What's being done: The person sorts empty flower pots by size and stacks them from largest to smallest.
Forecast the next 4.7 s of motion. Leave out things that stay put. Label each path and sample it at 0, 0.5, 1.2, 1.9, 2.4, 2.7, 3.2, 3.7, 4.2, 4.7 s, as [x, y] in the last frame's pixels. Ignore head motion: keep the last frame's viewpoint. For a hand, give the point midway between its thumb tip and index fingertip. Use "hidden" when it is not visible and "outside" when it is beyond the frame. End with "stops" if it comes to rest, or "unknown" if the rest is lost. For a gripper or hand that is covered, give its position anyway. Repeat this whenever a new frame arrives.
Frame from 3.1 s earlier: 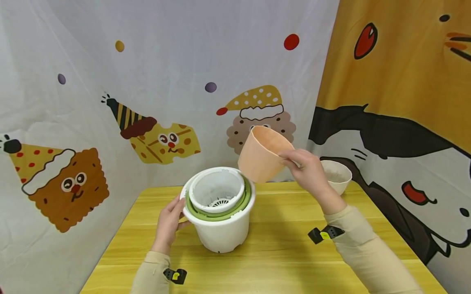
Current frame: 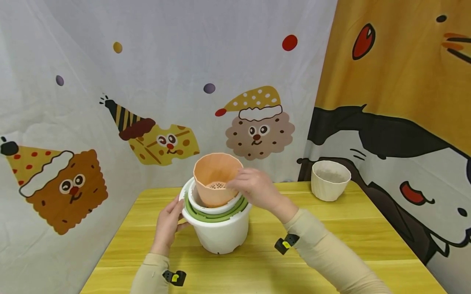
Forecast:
right hand: [231, 186] [229, 192] [228, 197] [228, 198] [226, 199] [227, 201] [236, 196] [248, 194] [262, 195] [278, 198]

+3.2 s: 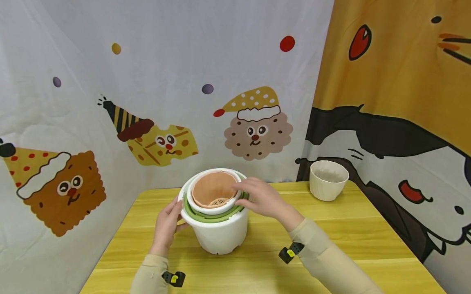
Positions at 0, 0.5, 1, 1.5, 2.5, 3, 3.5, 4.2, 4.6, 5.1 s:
right hand: [234, 197] [246, 194] [261, 195] [276, 198] [307, 193] [317, 187] [325, 185] stops

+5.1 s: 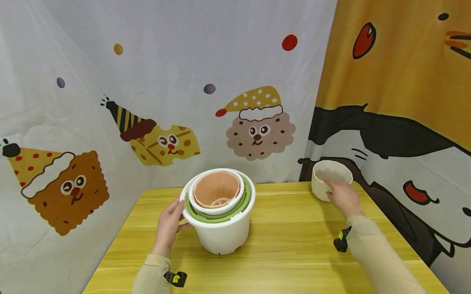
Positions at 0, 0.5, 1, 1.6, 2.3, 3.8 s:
small cream faceted flower pot: [331, 180] [332, 182] [328, 186] [312, 190] [294, 182] [266, 157]
right hand: [327, 186] [331, 190] [332, 190] [323, 190] [311, 183] [287, 165]

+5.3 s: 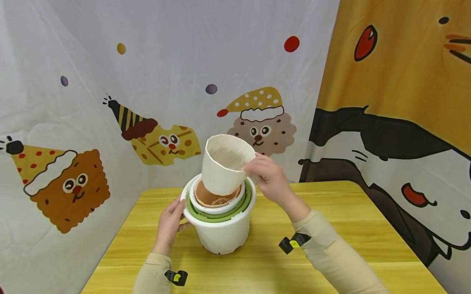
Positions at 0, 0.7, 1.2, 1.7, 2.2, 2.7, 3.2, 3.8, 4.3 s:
small cream faceted flower pot: [226, 164] [219, 174] [218, 177] [217, 178] stops
right hand: [246, 172] [240, 176] [238, 179] [236, 181] [234, 184] [234, 187] [234, 189] [252, 192] [266, 201]

